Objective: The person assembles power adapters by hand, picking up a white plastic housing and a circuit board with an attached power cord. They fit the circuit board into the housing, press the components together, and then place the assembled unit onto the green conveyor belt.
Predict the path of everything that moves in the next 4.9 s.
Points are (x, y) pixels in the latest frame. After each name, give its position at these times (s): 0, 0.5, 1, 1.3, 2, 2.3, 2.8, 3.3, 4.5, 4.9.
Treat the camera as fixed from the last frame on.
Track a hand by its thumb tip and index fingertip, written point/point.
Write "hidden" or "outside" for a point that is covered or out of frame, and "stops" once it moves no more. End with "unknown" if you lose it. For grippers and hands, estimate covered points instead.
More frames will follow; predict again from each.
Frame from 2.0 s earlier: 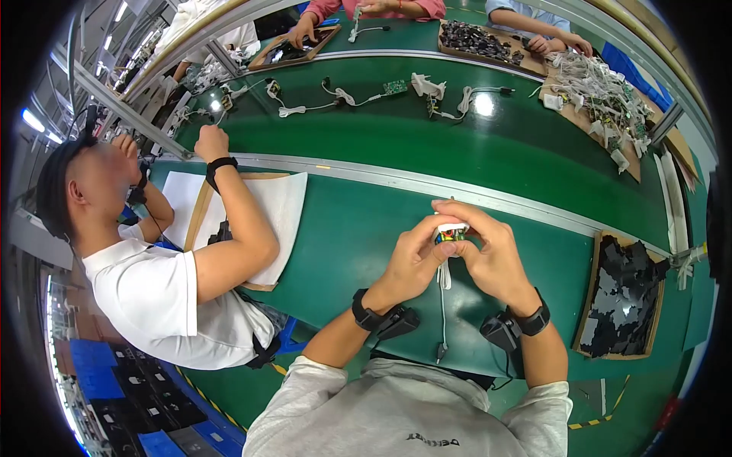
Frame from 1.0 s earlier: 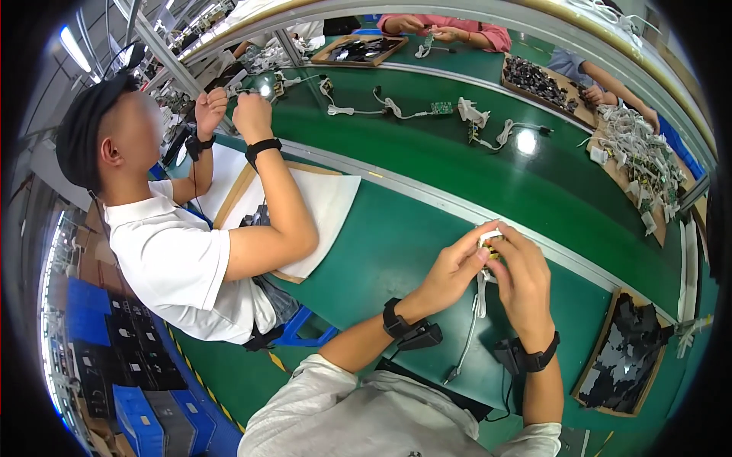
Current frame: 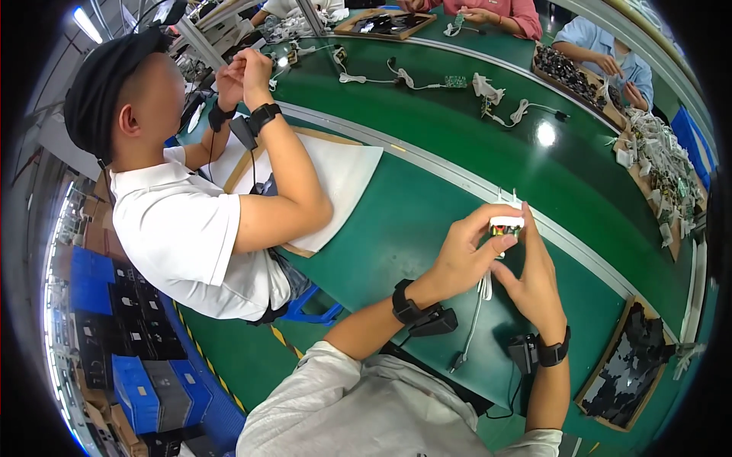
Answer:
white power adapter with cord: (506, 227) (611, 222) (556, 132) (522, 94) (546, 136) (535, 126) stops
white power adapter with cord: (487, 93) (487, 93) (487, 93) (487, 93) (487, 93) (487, 93) (487, 93) (483, 67) (676, 233) (622, 214)
white power adapter with cord: (455, 82) (455, 82) (455, 82) (455, 82) (455, 82) (455, 82) hidden hidden (423, 185) (416, 213)
left hand: (509, 236)/(513, 212) (616, 248)/(629, 213) (555, 122)/(561, 103) (517, 90)/(519, 74) (546, 158)/(538, 130) (503, 140)/(499, 118) (447, 89)/(436, 57) (443, 99)/(442, 87) (460, 161)/(466, 152) (481, 179)/(490, 164)
right hand: (496, 264)/(524, 208) (558, 253)/(561, 236) (617, 298)/(626, 280) (633, 286)/(638, 278) (670, 266)/(678, 255) (676, 279)/(684, 263) (674, 293)/(681, 273) (670, 277)/(675, 262) (667, 324)/(678, 288) (668, 323)/(679, 287)

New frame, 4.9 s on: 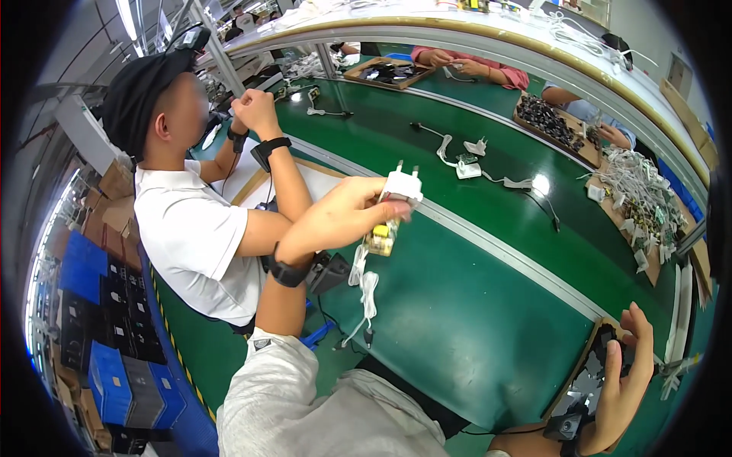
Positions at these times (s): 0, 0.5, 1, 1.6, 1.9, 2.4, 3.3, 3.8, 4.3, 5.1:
white power adapter with cord: (397, 197) (585, 236) (520, 250) (490, 325) (467, 269) (483, 265) (530, 255) (539, 227) (533, 218) (547, 231)
white power adapter with cord: (373, 242) (401, 201) stops
black insulating sheet: hidden hidden hidden hidden hidden hidden (591, 301) (550, 265) (553, 253) (559, 244)
black insulating sheet: hidden hidden hidden hidden hidden hidden hidden (557, 264) (562, 251) (597, 236)
left hand: (395, 206)/(408, 196) (581, 255)/(601, 177) (537, 276)/(533, 184) (526, 309)/(520, 328) (495, 247)/(500, 270) (514, 241)/(517, 269) (555, 260)/(555, 263) (540, 254)/(546, 236) (538, 249)/(545, 228) (544, 248)/(552, 232)
right hand: (617, 348)/(631, 308) (528, 332)/(579, 253) (580, 291)/(585, 273) (627, 322)/(629, 310) (619, 384)/(634, 367) (598, 398)/(617, 384) (603, 308)/(604, 290) (563, 275)/(565, 256) (572, 265)/(573, 251) (581, 257)/(580, 254)

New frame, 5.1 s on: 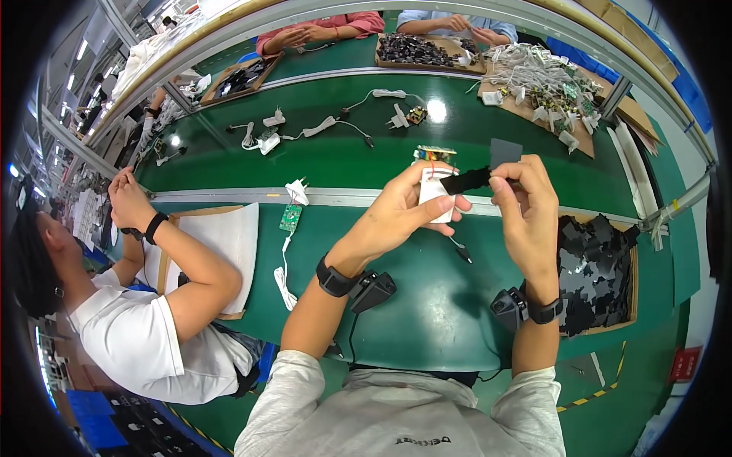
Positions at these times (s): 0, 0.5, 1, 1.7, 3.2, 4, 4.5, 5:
white power adapter with cord: (436, 192) (449, 207) (455, 240) (442, 218) (452, 199) (468, 196) (470, 195) (477, 205)
black insulating sheet: (464, 181) (451, 210) (455, 242) (436, 218) (455, 180) (466, 179) hidden hidden
black insulating sheet: (506, 154) (477, 173) (479, 179) (495, 189) (496, 218) (489, 220) (535, 193) (524, 190)
left hand: (449, 194)/(452, 170) (461, 205)/(470, 194) (467, 232)/(478, 226) (442, 215)/(457, 203) (449, 188)/(450, 152) (453, 179)/(473, 161) (465, 196)/(477, 171) (474, 214)/(486, 190)
right hand: (496, 183)/(494, 180) (484, 202)/(480, 194) (485, 214)/(462, 175) (491, 241)/(485, 201) (469, 225)/(461, 205) (478, 210)/(469, 193) (489, 206)/(497, 184) (500, 205)/(508, 189)

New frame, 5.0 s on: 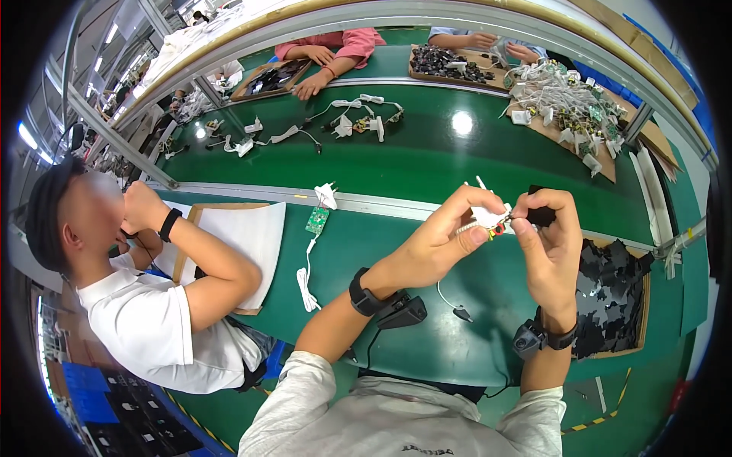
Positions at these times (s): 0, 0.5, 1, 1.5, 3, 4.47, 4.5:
white power adapter with cord: (489, 221) (503, 208) (510, 193) (514, 198) (482, 216) (485, 203) (483, 201)
black insulating sheet: (541, 207) (548, 211) (549, 218) (551, 218) (523, 189) (529, 202) (529, 203)
left hand: (485, 229)/(500, 206) (490, 224)/(500, 203) (495, 231)/(501, 209) (489, 234)/(506, 220) (488, 240)/(501, 207) (479, 214)/(481, 175) (479, 214)/(480, 175)
right hand: (514, 222)/(524, 205) (516, 223)/(516, 214) (534, 219)/(535, 195) (533, 216)/(539, 188) (489, 225)/(492, 186) (493, 217)/(497, 195) (492, 217)/(495, 195)

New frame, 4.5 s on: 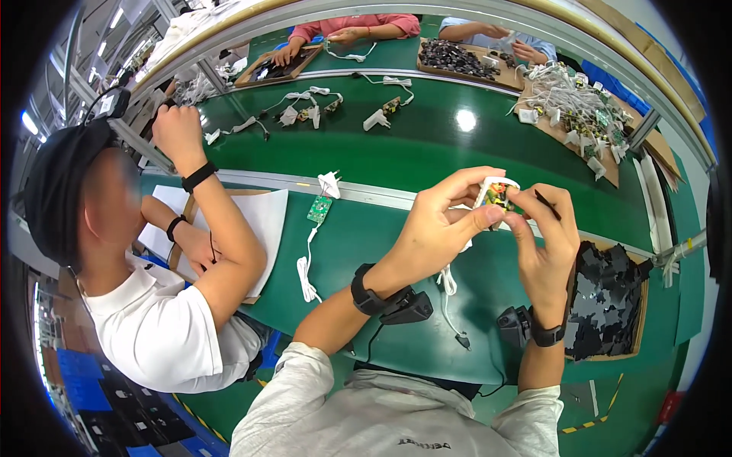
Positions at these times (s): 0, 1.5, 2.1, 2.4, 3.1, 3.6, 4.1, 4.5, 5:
white power adapter with cord: (496, 199) (409, 136) (385, 128) stops
white power adapter with cord: (324, 198) (324, 198) (333, 198) (383, 191) (533, 215) (527, 233) (527, 262) (518, 220) (517, 201)
black insulating sheet: (547, 205) (659, 254) (608, 248) (584, 245) (586, 219) (565, 217) (584, 222) (607, 188) (599, 208)
left hand: (499, 212)/(500, 173) (408, 119)/(399, 115) (341, 197)/(337, 177) (380, 188)/(374, 178) (519, 226)/(516, 206) (512, 231)/(513, 216) (535, 263)/(529, 258) (540, 208)/(535, 218) (544, 204)/(535, 194)
right hand: (509, 216)/(514, 194) (631, 265)/(644, 243) (595, 267)/(590, 242) (575, 265)/(568, 243) (569, 232)/(569, 211) (552, 238)/(548, 220) (568, 245)/(565, 228) (589, 203)/(587, 174) (597, 213)/(604, 180)

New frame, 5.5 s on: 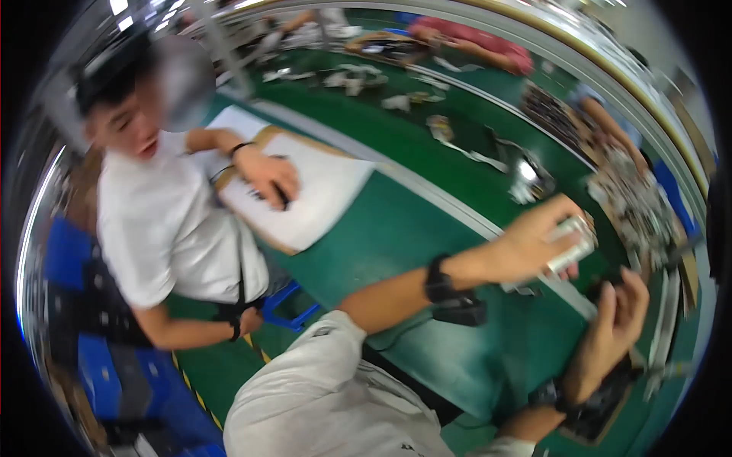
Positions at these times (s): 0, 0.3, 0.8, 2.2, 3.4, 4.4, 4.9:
white power adapter with cord: (571, 242) (564, 246) (573, 247) (609, 314) (619, 312) (622, 324) (626, 328)
black insulating sheet: (606, 290) (593, 280) (588, 289) (592, 315) (620, 309) (625, 322) (629, 330)
left hand: (587, 239)/(589, 227) (574, 277)/(580, 231) (584, 269)/(590, 231) (577, 325)/(580, 320) (611, 317)/(620, 309) (618, 331)/(628, 319) (623, 339)/(632, 327)
right hand: (612, 288)/(629, 270) (600, 286)/(616, 270) (584, 300)/(601, 279) (597, 334)/(619, 309) (615, 340)/(625, 330) (622, 350)/(630, 341) (626, 354)/(633, 346)

